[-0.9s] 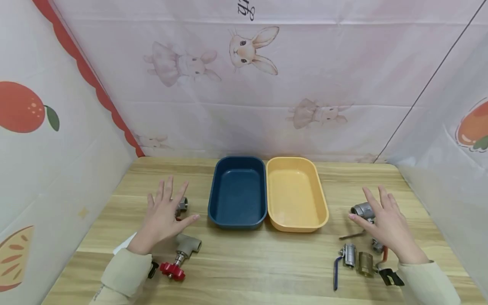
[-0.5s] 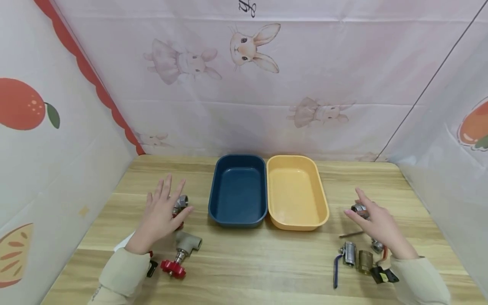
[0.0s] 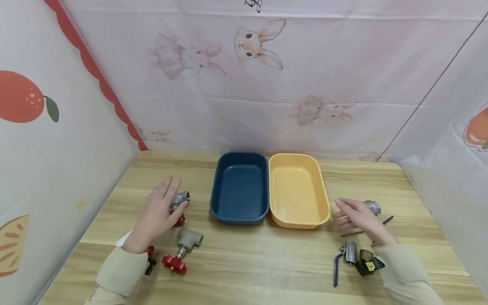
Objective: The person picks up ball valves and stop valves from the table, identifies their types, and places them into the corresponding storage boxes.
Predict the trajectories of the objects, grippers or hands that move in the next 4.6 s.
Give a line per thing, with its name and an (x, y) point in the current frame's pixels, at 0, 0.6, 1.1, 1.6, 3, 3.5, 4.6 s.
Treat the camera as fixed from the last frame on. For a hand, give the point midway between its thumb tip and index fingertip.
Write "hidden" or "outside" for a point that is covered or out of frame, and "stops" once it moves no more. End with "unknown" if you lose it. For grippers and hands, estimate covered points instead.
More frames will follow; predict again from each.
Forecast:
left hand: (180, 191) (171, 192) (166, 190) (171, 191) (165, 190) (168, 194) (169, 198)
right hand: (333, 200) (317, 206) stops

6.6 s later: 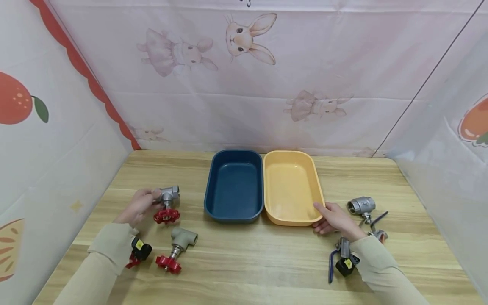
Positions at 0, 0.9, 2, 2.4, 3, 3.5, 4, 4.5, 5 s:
silver metal stop valve with red handwheel: (168, 204) (174, 192) (186, 185) (196, 179) (208, 175) (221, 170) (235, 164) (242, 164) (246, 170)
left hand: (159, 193) (166, 181) (175, 169) (185, 163) (198, 159) (211, 154) (224, 148) (233, 150) (238, 157)

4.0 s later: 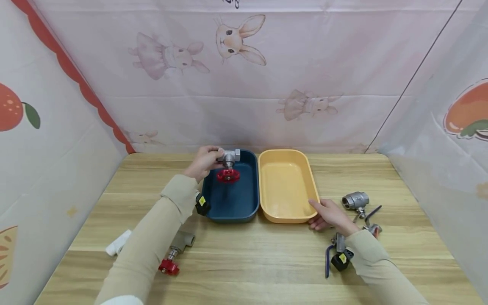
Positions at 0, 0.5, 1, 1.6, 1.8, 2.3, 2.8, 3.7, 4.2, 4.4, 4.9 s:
silver metal stop valve with red handwheel: (230, 165) (237, 165) (241, 170) (244, 173) stops
left hand: (219, 150) (228, 150) (233, 157) (237, 161) (236, 162) (236, 163) (234, 166) (232, 161) (228, 154) (227, 154) (224, 158)

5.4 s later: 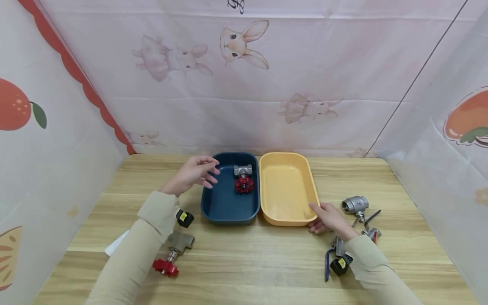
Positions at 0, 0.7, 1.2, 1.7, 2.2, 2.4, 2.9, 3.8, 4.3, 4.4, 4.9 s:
white plastic stop valve with red handwheel: (117, 245) (117, 245) (117, 245) (117, 245) (117, 245) (117, 245) (117, 245) (117, 245) (117, 245) (117, 245) (132, 244)
left hand: (214, 163) (194, 170) (182, 178) (167, 190) (155, 197) (150, 199) (132, 206) (118, 219) (121, 224) (123, 225) (128, 233)

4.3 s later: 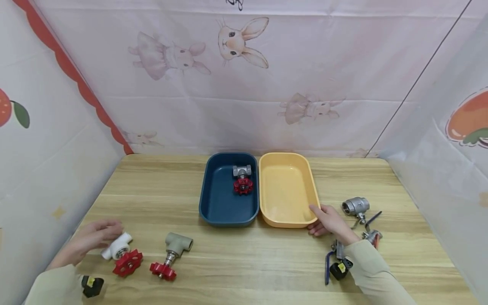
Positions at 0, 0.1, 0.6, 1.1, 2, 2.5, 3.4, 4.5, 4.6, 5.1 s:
white plastic stop valve with red handwheel: (123, 254) (123, 254) (125, 252) (126, 251) (130, 243) (136, 232) (154, 215) (188, 194) (192, 193) (204, 186)
left hand: (117, 226) (119, 227) (124, 236) (126, 239) (129, 233) (133, 219) (151, 200) (182, 180) (187, 179) (203, 176)

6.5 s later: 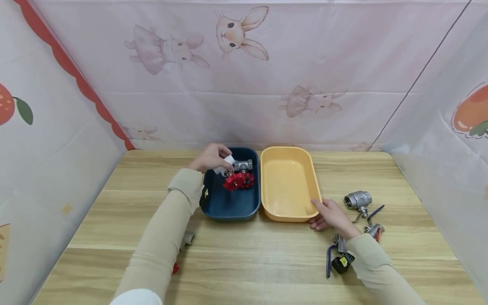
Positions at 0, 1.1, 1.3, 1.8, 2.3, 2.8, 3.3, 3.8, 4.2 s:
white plastic stop valve with red handwheel: (228, 173) (231, 184) stops
left hand: (229, 161) (231, 173) (230, 175) (230, 177) (231, 175) (229, 167) (225, 162) (221, 163) (215, 165)

